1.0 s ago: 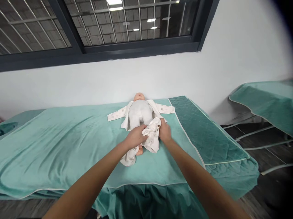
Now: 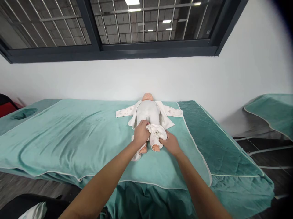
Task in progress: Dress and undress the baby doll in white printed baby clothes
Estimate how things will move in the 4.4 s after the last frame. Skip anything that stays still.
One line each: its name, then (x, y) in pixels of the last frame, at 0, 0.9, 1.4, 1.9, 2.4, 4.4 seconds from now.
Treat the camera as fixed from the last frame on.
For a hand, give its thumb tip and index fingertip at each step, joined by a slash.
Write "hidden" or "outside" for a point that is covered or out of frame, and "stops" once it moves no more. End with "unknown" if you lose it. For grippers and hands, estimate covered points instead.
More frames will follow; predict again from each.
white printed baby pants: (152, 136) (144, 139) (143, 138) (140, 139) (143, 134) (143, 134)
left hand: (148, 127)/(150, 125) (136, 130)/(137, 133) (130, 126)/(133, 124) (129, 126)/(134, 123) (134, 128)/(136, 128) (134, 121)/(140, 121)
right hand: (160, 138)/(157, 134) (164, 132)/(164, 131) (160, 138)/(158, 130) (149, 131)/(148, 130) (146, 114)/(147, 117) (142, 120)/(141, 120)

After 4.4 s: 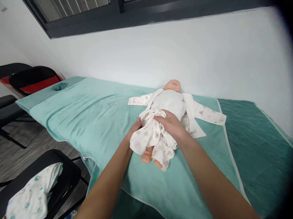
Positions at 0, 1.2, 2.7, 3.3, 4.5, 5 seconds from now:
white printed baby pants: (152, 137) (154, 137) (152, 164) (156, 154) (160, 139) (160, 140)
left hand: (143, 117)/(151, 117) (149, 121)/(153, 119) (139, 161)/(143, 157) (140, 144)/(143, 137) (145, 121)/(143, 121) (144, 121)/(143, 122)
right hand: (154, 117)/(154, 117) (154, 124)/(149, 118) (152, 147)/(152, 142) (151, 138)/(154, 135) unknown

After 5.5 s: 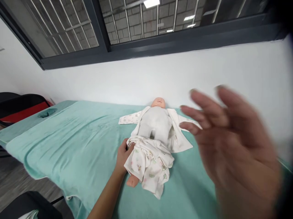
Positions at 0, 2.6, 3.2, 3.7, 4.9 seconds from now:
white printed baby pants: (149, 163) (146, 161) (146, 161) (146, 161) (145, 168)
white printed baby shirt: (176, 128) (176, 128) (173, 123) (174, 124) (161, 117)
left hand: (135, 142)/(134, 142) (129, 138)/(132, 140) (132, 126)/(132, 124) (130, 127)/(130, 124) (134, 151)/(133, 150)

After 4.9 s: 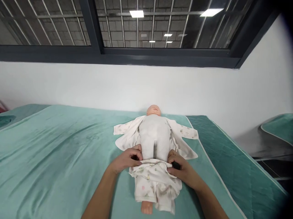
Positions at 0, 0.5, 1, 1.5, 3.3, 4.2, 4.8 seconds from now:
white printed baby pants: (155, 182) (156, 163) (155, 164) (156, 167) (157, 164) (156, 162) (157, 162)
baby doll: (155, 131) (155, 131) (155, 131) (155, 131) (155, 131) (154, 125) (153, 124)
left hand: (142, 165)/(140, 164) (136, 128)/(134, 136) (141, 129)/(138, 136) (149, 138)/(146, 140) unknown
right hand: (167, 168)/(172, 168) (170, 132)/(174, 140) (167, 137)/(169, 140) (162, 140)/(165, 143) (167, 138)/(168, 133) (164, 135)/(163, 125) (167, 135)/(168, 129)

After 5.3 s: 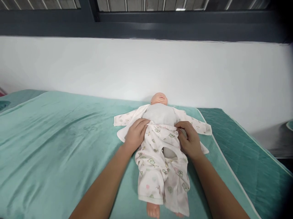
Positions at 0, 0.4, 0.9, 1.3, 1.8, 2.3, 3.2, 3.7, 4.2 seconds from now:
white printed baby pants: (162, 163) (161, 164) (161, 159) (163, 155) (162, 155) (162, 158) (162, 157) (163, 156) (164, 154)
left hand: (147, 126)/(152, 121) (149, 126)/(153, 121) (150, 122)/(153, 121) (150, 113)/(150, 115) (148, 114)/(144, 114) (144, 118)/(142, 118) (144, 122)/(146, 122) (148, 127)/(151, 118) (147, 128)/(152, 117)
right hand: (178, 130)/(176, 127) (171, 131)/(175, 132) (170, 126)/(174, 130) (169, 116)/(172, 119) (175, 113)/(175, 118) (179, 125)/(178, 123) (175, 127)/(173, 127) (173, 125)/(173, 122) (178, 126)/(174, 118)

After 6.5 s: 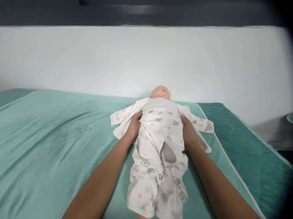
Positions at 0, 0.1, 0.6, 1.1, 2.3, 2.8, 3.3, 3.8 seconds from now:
white printed baby pants: (160, 158) (160, 158) (159, 159) (158, 161) (160, 147) stops
left hand: (151, 118)/(152, 114) (148, 117)/(150, 115) (147, 114)/(150, 113) (152, 119)/(149, 117) (151, 104)/(149, 105) (151, 101)/(149, 104) (151, 101)/(156, 102) (144, 113)/(149, 105)
right hand: (173, 121)/(171, 122) (174, 121)/(172, 119) (173, 118)/(173, 117) (170, 121)/(171, 119) (166, 105)/(166, 107) (167, 105)/(167, 108) (167, 104)/(166, 103) (172, 112)/(168, 107)

